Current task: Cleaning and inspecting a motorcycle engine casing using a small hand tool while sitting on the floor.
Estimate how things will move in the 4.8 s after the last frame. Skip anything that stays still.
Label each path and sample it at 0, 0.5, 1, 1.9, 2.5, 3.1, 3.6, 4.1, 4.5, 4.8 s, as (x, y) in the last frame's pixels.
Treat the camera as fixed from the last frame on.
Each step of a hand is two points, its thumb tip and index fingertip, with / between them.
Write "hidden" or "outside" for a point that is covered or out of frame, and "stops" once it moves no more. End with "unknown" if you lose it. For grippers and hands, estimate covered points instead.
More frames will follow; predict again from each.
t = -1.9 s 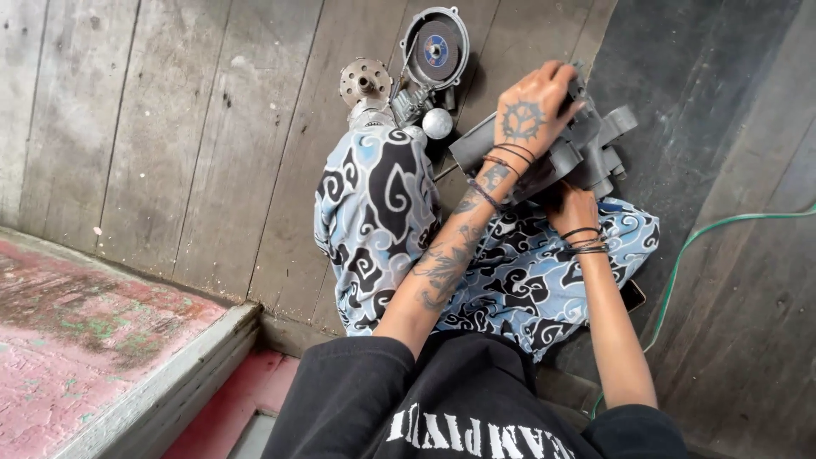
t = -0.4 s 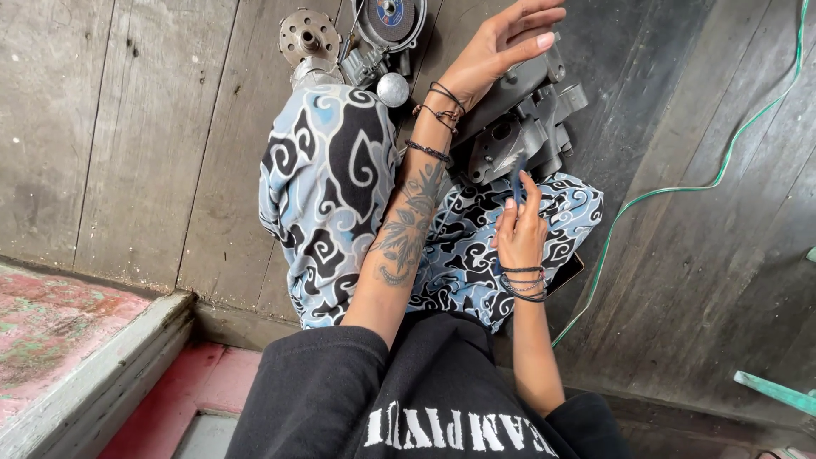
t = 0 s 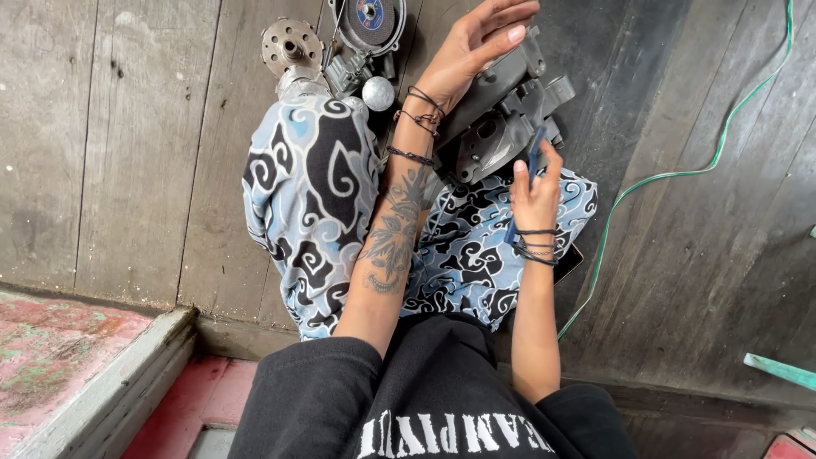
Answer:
small blue brush: (528, 172) (544, 156) (553, 154) (543, 156) (539, 158) (535, 173) (521, 188) (497, 197) (490, 196) (478, 201)
left hand: (521, 39)/(528, 1) (517, 30)/(530, 2) (509, 25)/(524, 5) (516, 30)/(528, 8) (512, 23)/outside (511, 25)/outside (510, 22)/(520, 0) (504, 23)/(515, 10) (506, 26)/(514, 12) (509, 26)/outside
right hand: (521, 165)/(541, 143) (541, 155)/(536, 142) (541, 148)/(544, 142) (526, 149)/(526, 141) (525, 150)/(526, 145) (523, 162)/(525, 157) (509, 173)/(510, 168) (487, 189)/(488, 183) (487, 194)/(484, 181) (480, 211)/(477, 185)

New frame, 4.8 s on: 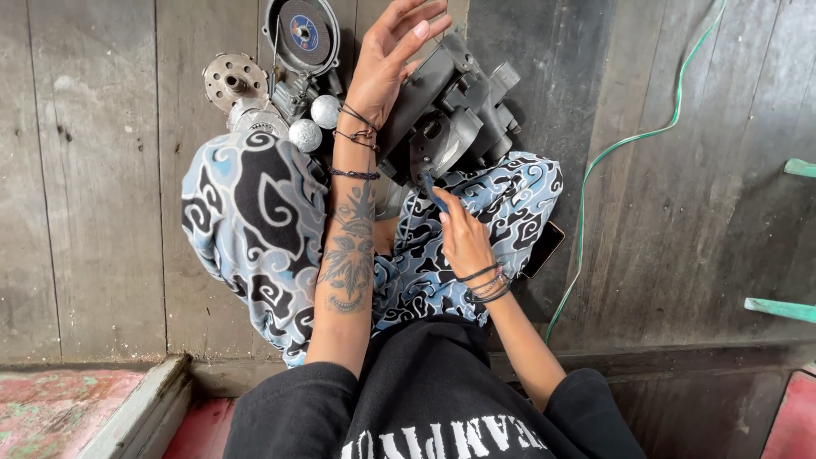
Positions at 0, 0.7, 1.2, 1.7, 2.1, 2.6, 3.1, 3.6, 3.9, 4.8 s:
small blue brush: (441, 203) (428, 191) (422, 176) (420, 164) (421, 173) (422, 181) (428, 192) (429, 194) (422, 169) (429, 198)
right hand: (444, 213)/(437, 188) (429, 202)/(424, 178) (423, 193)/(418, 166) (422, 183)/(418, 158) (424, 187)/(420, 161) (428, 202)/(423, 176) (432, 212)/(427, 187) (434, 214)/(429, 188) (427, 191)/(422, 166) (435, 218)/(430, 193)

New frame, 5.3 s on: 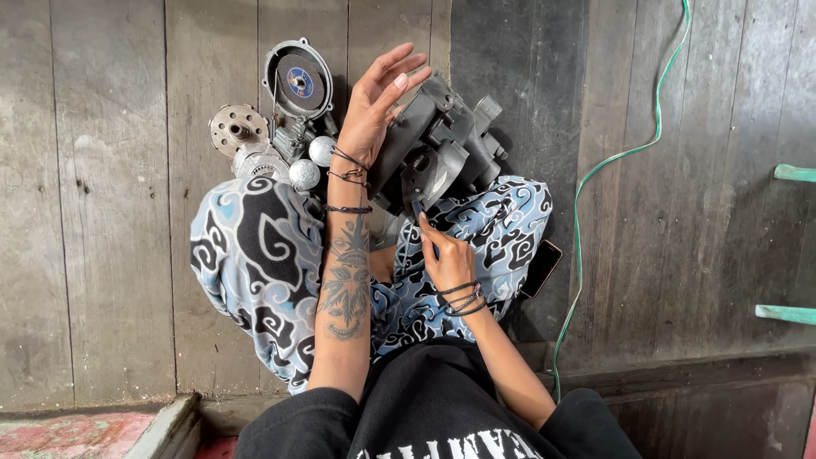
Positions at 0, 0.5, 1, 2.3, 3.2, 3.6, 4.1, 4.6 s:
small blue brush: (421, 219) (417, 210) (410, 198) (407, 208) (441, 178) (426, 200) (425, 185) (424, 178)
right hand: (428, 238)/(422, 215) (423, 229)/(416, 208) (413, 214)/(406, 193) (412, 225)/(405, 207) (440, 192)/(439, 172) (428, 216)/(424, 196) (428, 208)/(425, 189) (427, 189)/(423, 172)

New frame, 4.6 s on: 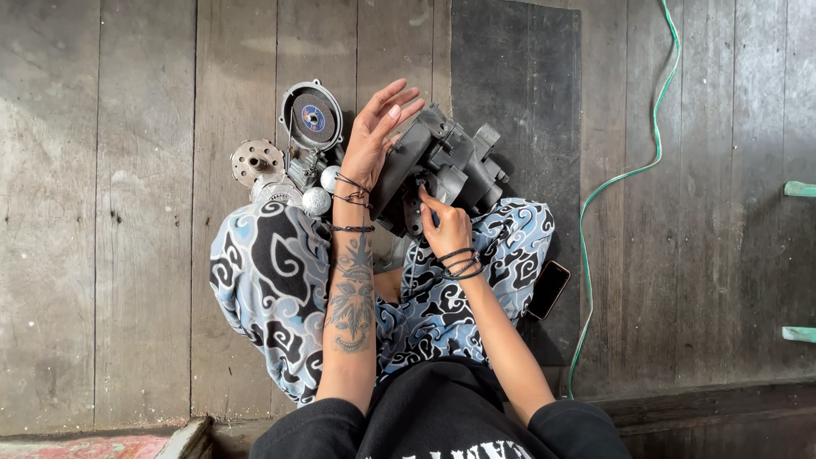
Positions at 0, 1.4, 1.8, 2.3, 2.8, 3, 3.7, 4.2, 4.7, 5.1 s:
grey metal engine casing: (435, 171) (429, 164) (427, 162) (420, 166) (419, 169) (421, 169) (420, 168) (418, 169) (414, 172) (411, 175)
small blue brush: (423, 198) (413, 190) (419, 171) (425, 157) (424, 146) (386, 200) (409, 165) (407, 154) (399, 145) (410, 135)
left hand: (400, 112)/(403, 84) (392, 108)/(399, 82) (391, 108)/(398, 83) (390, 107)/(396, 82) (391, 108)/(396, 82) (388, 107)/(393, 82) (388, 107)/(393, 82) (383, 105)/(391, 82) (373, 101)/(392, 82) (373, 98)/(393, 82)
right hand: (426, 207)/(423, 192) (417, 199)/(414, 173) (421, 181)/(420, 159) (424, 172)/(429, 142) (425, 163)/(426, 132) (395, 207)/(391, 190) (414, 180)/(408, 155) (418, 169)/(404, 141) (418, 164)/(397, 130) (424, 154)/(407, 122)

